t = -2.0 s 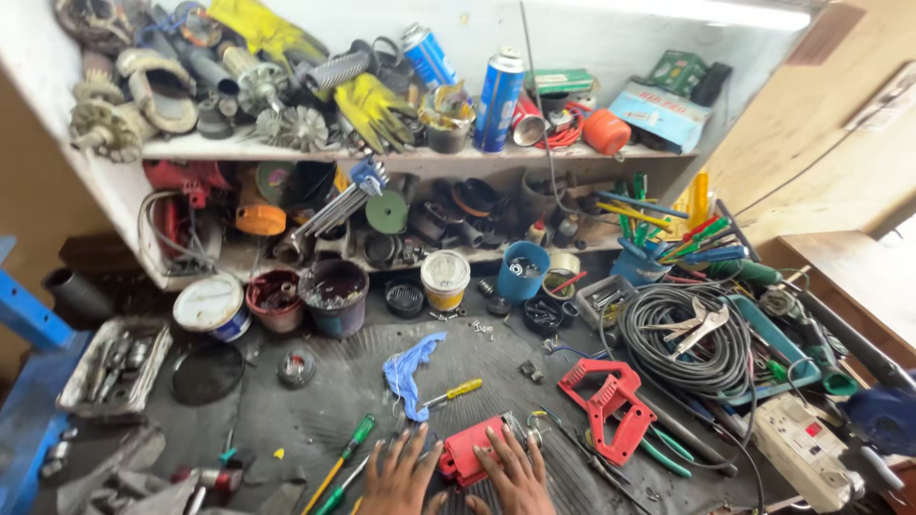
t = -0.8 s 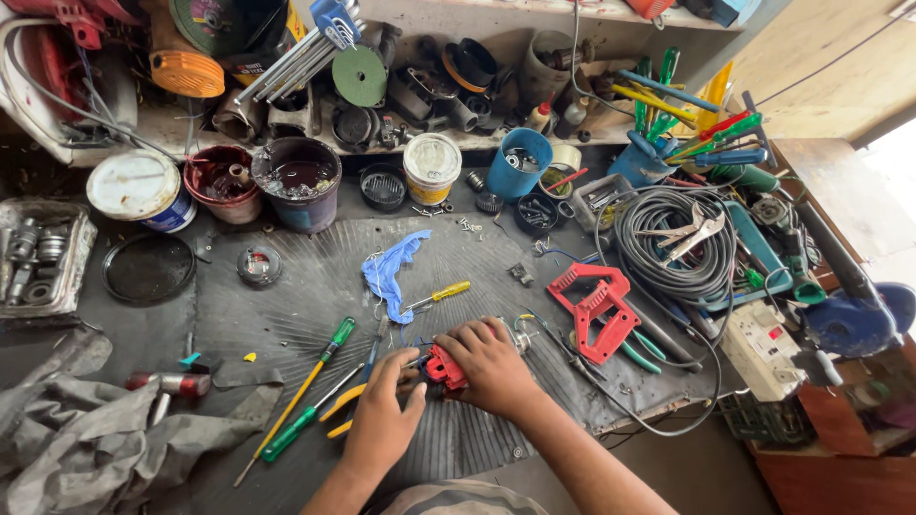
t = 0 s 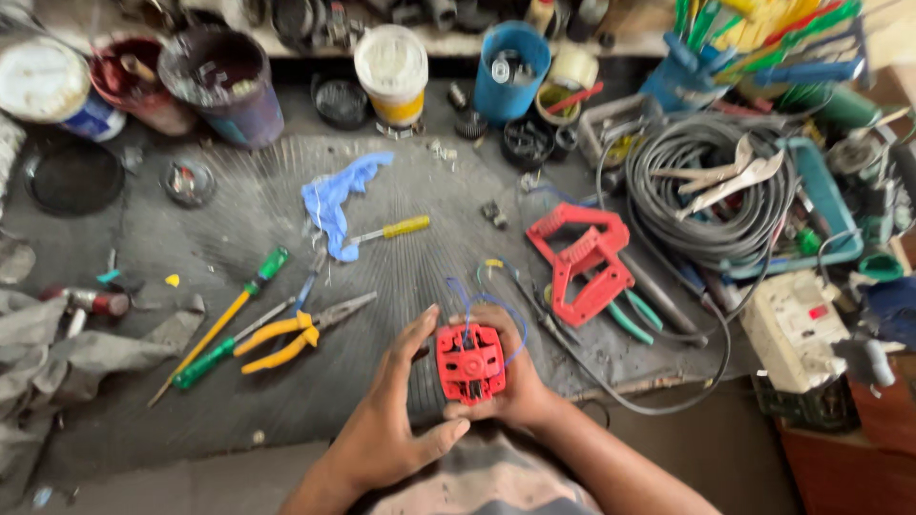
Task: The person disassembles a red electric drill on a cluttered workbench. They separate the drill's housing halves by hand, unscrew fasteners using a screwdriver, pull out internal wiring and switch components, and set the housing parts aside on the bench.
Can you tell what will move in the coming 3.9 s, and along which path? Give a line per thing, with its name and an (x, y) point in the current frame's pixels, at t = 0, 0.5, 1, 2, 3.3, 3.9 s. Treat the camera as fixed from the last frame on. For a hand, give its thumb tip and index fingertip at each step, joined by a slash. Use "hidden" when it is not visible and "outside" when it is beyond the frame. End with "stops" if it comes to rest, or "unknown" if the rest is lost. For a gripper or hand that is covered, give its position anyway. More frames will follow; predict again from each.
red drill motor body: (469, 363) (468, 369) (467, 365) (463, 408) (463, 405) (468, 371)
left hand: (460, 422)/(428, 322) (456, 425)/(440, 330) (464, 411)/(452, 390) (461, 451)/(455, 376) (464, 462)/(469, 381) (450, 418)/(426, 325)
right hand: (447, 415)/(468, 321) (446, 421)/(465, 327) (450, 424)/(465, 328) (472, 466)/(465, 367) (483, 474)/(467, 360) (461, 426)/(469, 322)

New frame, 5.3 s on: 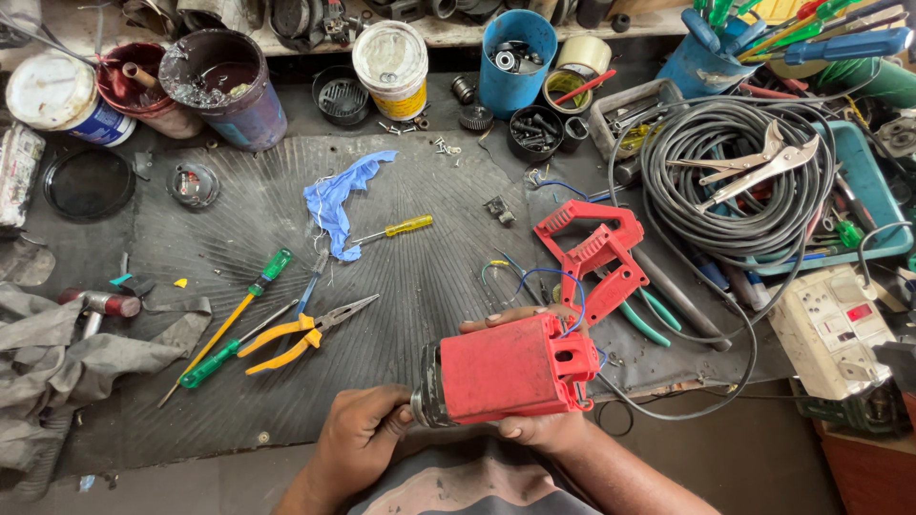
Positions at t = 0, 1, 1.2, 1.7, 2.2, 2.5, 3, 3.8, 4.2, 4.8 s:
red drill motor body: (501, 372) (483, 361) (465, 358) (452, 385) (421, 340) (418, 344) (426, 374) (423, 350) (423, 351) (403, 381)
large red handle housing half: (604, 276) (604, 276) (604, 276) (604, 276) (604, 276) (604, 276) (604, 276) (594, 276) (569, 241) (633, 287)
small red handle cover half: (584, 230) (584, 230) (584, 230) (584, 230) (584, 230) (584, 230) (584, 230) (584, 230) (540, 240) (553, 236)
left hand: (415, 410)/(412, 404) (407, 382)/(412, 367) (414, 380)/(416, 350) (446, 427)/(435, 327) (421, 375)/(436, 320) (420, 388)/(422, 333) (425, 415)/(414, 340) (412, 389)/(415, 314) (415, 381)/(411, 319) (425, 409)/(372, 356)
right hand: (505, 429)/(516, 317) (459, 413)/(509, 314) (446, 407)/(466, 316) (480, 405)/(452, 334) (509, 330)/(508, 313) (494, 338)/(492, 311) (476, 398)/(458, 357) (597, 284)/(648, 252) (614, 262)/(600, 231) (667, 271)/(661, 243)

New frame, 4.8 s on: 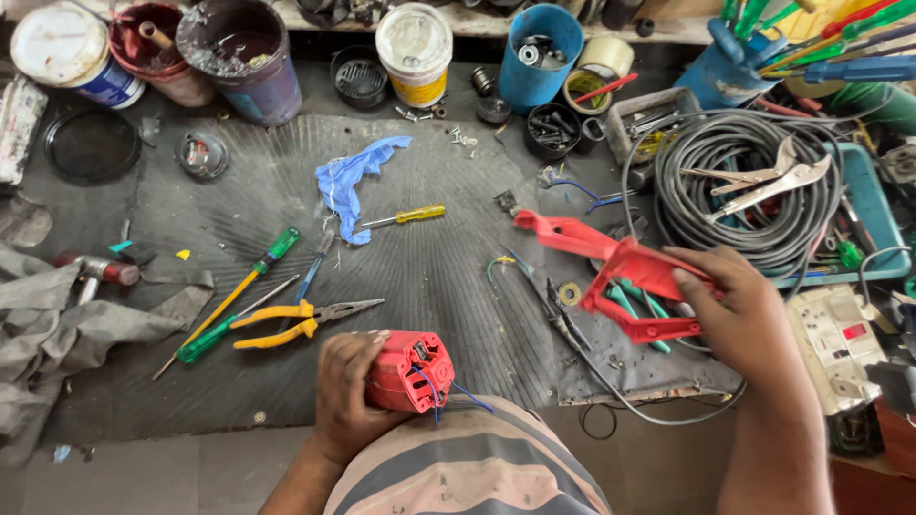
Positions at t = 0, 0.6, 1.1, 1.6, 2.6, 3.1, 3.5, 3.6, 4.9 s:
red drill motor body: (408, 370) (420, 375) (445, 376) (449, 375) (451, 393) (430, 391) (395, 368) (416, 358) (461, 339)
large red handle housing half: (644, 292) (501, 341) (513, 376) (503, 394) (482, 403) (425, 437) (405, 396) (387, 372) (334, 395)
small red handle cover half: (565, 236) (563, 262) stops
left hand: (427, 400)/(380, 343) (456, 414)/(400, 316) (472, 433)/(438, 316) (475, 415)/(451, 320) (471, 422)/(445, 355) (442, 436)/(451, 338) (410, 422)/(412, 314) (394, 414)/(381, 291) (318, 400)/(288, 362)
right hand: (677, 279)/(673, 251) (536, 363)/(521, 300) (556, 408)/(543, 311) (537, 447)/(527, 338) (541, 470)/(549, 369) outside/(499, 394) (416, 433)/(431, 296) (400, 417)/(399, 311) (474, 376)/(463, 306)

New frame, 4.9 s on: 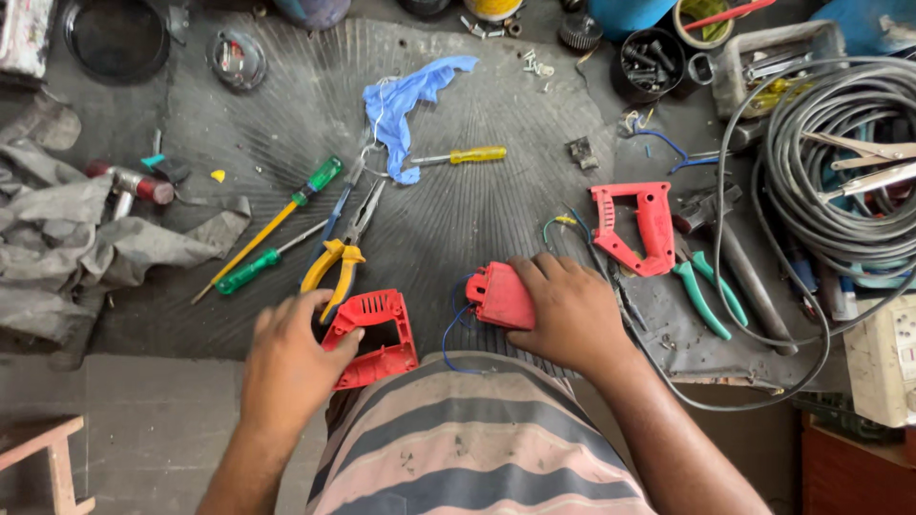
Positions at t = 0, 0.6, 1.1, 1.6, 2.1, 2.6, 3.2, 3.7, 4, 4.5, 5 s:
large red handle housing half: (372, 339) (358, 304) (405, 281) (450, 302) (455, 302) (452, 300) (451, 297) (441, 287) (440, 286) (436, 297) (436, 298)
yellow-handled pliers: (341, 257) (332, 243) (311, 223) stops
left hand: (354, 338)/(325, 297) (341, 295)/(313, 261) (428, 319)/(419, 273) (468, 331)/(477, 257) (464, 323)/(486, 262) (464, 324)/(483, 267) (459, 303)/(473, 273) (504, 334)/(503, 275) (507, 324)/(507, 272) (492, 52)/(472, 35) unknown
right hand: (517, 336)/(515, 261) (463, 359)/(496, 253) (470, 332)/(506, 244) (497, 331)/(515, 262) (501, 334)/(517, 262) (500, 336)/(516, 264) (499, 335)/(513, 264) (500, 340)/(517, 272) (499, 340)/(516, 270) (460, 327)/(518, 262) (468, 318)/(512, 258)

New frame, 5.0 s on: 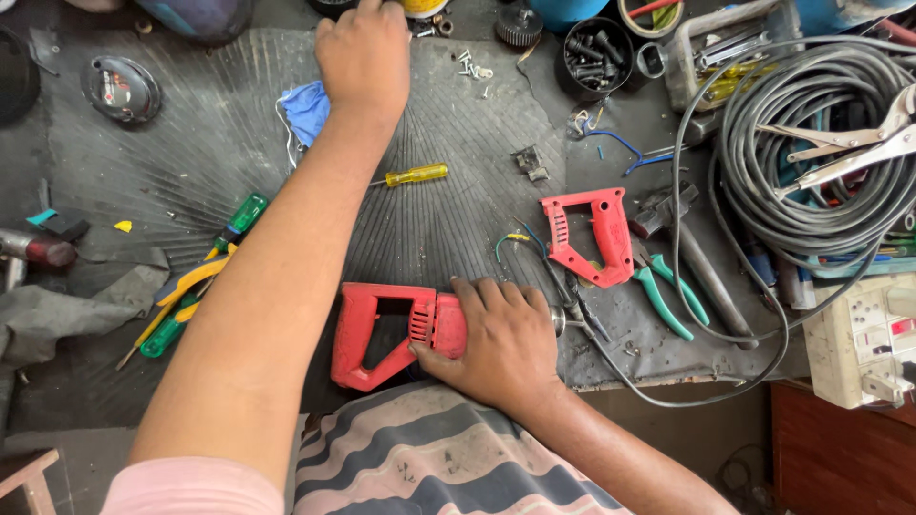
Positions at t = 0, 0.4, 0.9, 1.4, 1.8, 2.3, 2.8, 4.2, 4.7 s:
red drill motor body: (457, 326) (456, 325) (456, 320) (460, 319) (465, 322) (468, 322) (471, 322) (477, 340) (465, 327)
large red handle housing half: (382, 335) (382, 332) (382, 330) (385, 328) (389, 333) (393, 329) (404, 338) (406, 367) (398, 375)
blue cloth rag: (305, 112) (338, 129) (309, 132) (305, 137) (254, 144) (252, 154) (271, 204) (257, 202) (259, 209)
right hand: (419, 353)/(461, 282) (419, 350)/(459, 291) (418, 346)/(462, 291) (422, 343)/(467, 295) (425, 347)/(465, 292) (431, 346)/(468, 293) (439, 348)/(474, 295) (456, 351)/(474, 312) (433, 333)/(479, 301)

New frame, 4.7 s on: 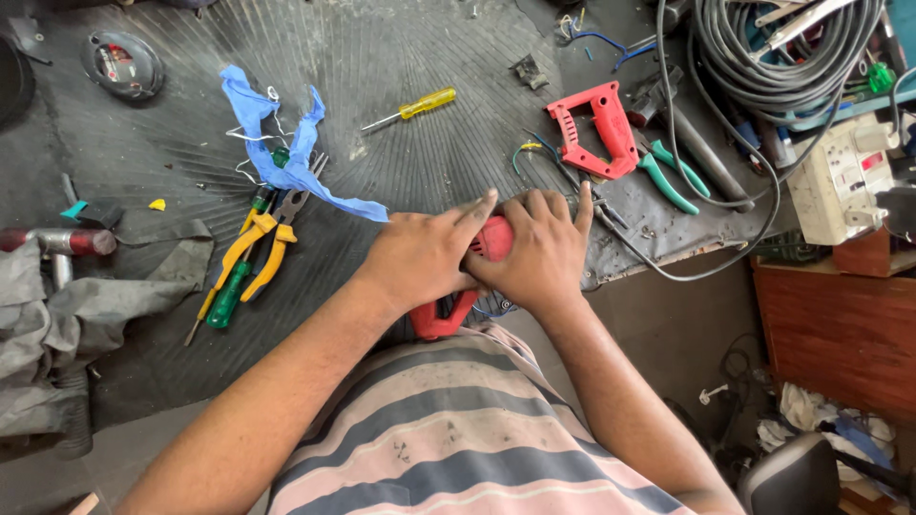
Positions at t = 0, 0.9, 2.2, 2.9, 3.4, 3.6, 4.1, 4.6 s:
blue cloth rag: (286, 154) (240, 132) stops
small silver screw: hidden (432, 230) (424, 220) (463, 242) stops
left hand: (478, 289)/(484, 196) (434, 233)/(431, 223) (438, 218)/(422, 213) (460, 251)/(459, 236) (457, 250)/(460, 240) (455, 250)/(458, 241) (457, 250)/(461, 241) (466, 246)/(459, 236)

